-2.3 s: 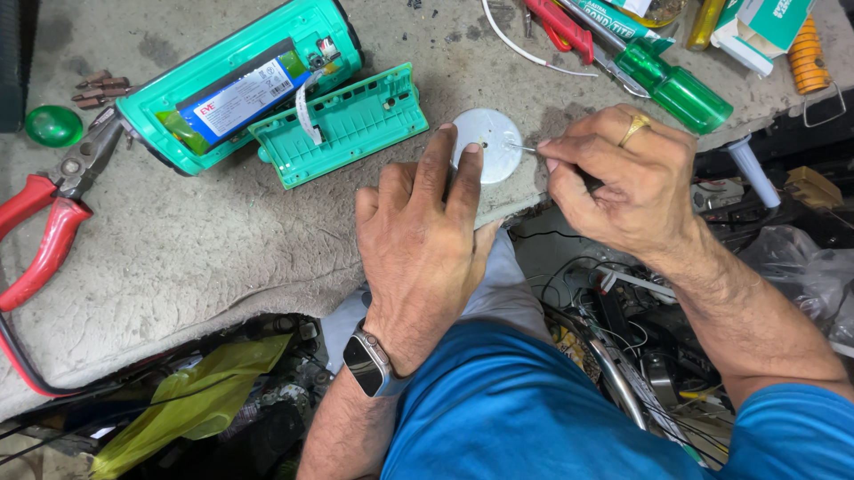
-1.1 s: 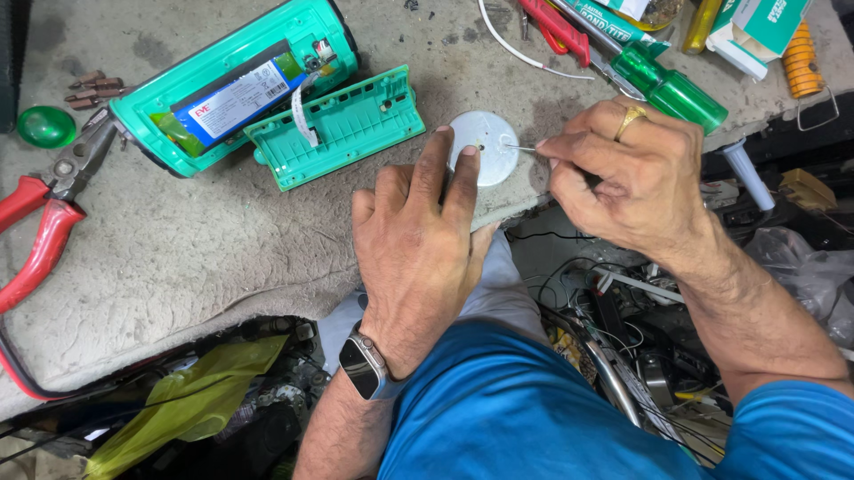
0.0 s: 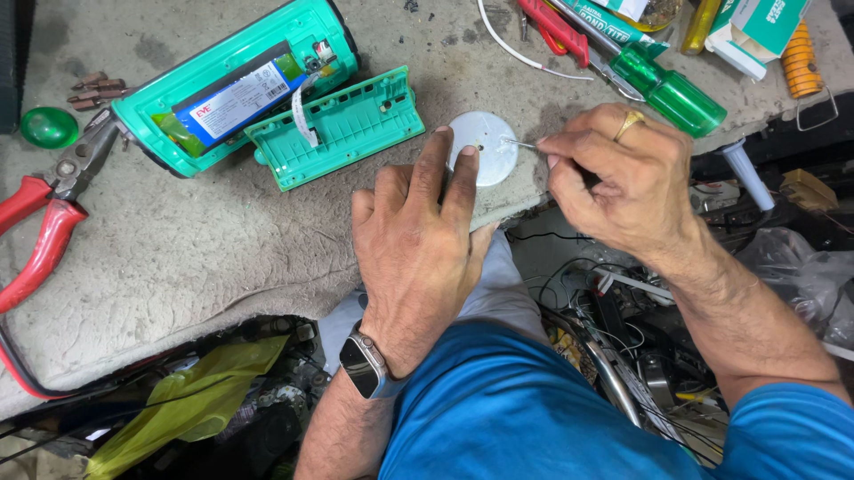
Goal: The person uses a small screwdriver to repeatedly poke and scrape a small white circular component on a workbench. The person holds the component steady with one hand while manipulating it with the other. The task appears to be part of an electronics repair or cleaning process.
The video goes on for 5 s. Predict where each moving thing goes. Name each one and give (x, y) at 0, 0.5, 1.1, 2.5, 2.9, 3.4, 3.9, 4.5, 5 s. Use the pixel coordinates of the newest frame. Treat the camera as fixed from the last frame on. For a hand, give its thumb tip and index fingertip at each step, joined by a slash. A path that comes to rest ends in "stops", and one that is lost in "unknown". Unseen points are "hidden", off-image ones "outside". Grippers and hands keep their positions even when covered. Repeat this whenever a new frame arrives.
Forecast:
right hand: (552, 152)/(543, 140) (551, 155)/(544, 142) (551, 154)/(543, 141) (550, 149)/(543, 140) (546, 158)/(537, 147) (546, 159)/(534, 144) (536, 158)/(527, 140) (531, 156)/(529, 138) (534, 147)/(531, 137)

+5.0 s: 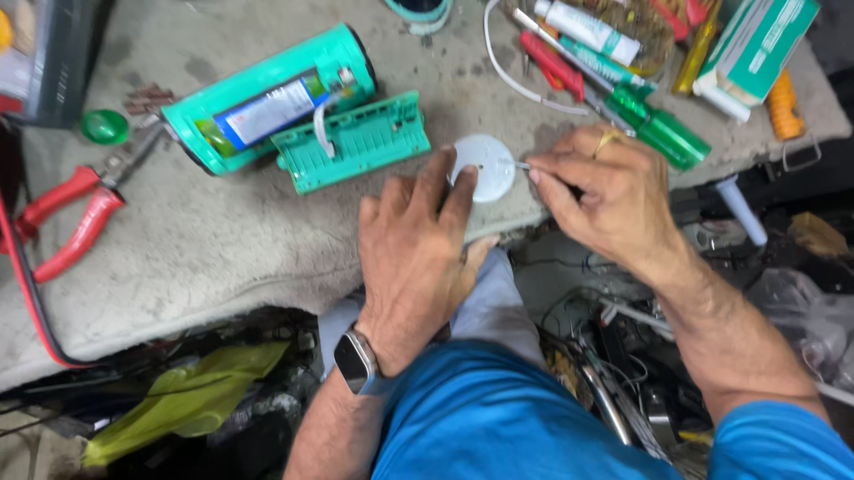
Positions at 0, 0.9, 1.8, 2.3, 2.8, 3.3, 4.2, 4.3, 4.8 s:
right hand: (535, 172)/(532, 161) (540, 173)/(542, 152) (551, 180)/(545, 163) (547, 180)/(541, 164) (547, 177)/(540, 161) (549, 172)/(544, 161) (546, 187)/(539, 171) (548, 178)/(543, 163) (547, 180)/(546, 169)

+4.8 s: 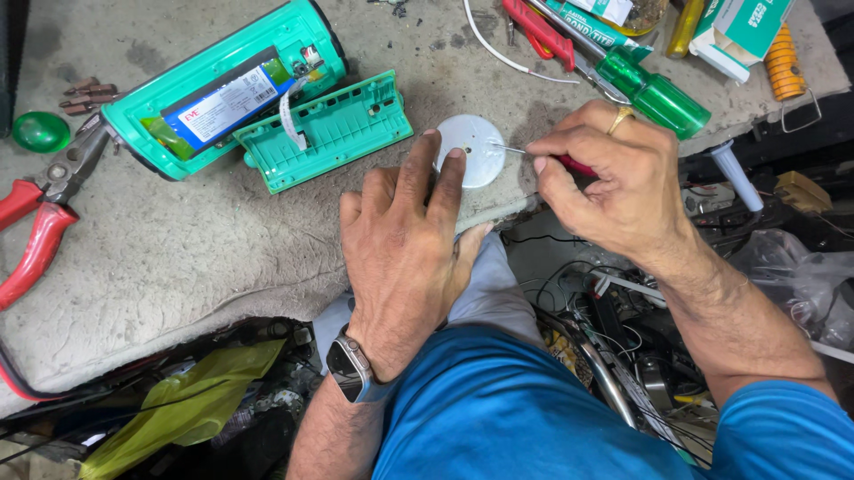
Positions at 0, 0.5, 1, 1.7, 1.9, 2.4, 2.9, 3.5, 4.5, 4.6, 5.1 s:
left hand: (483, 236)/(454, 156) (498, 223)/(471, 144) (495, 223)/(471, 152) (483, 231)/(453, 159) stops

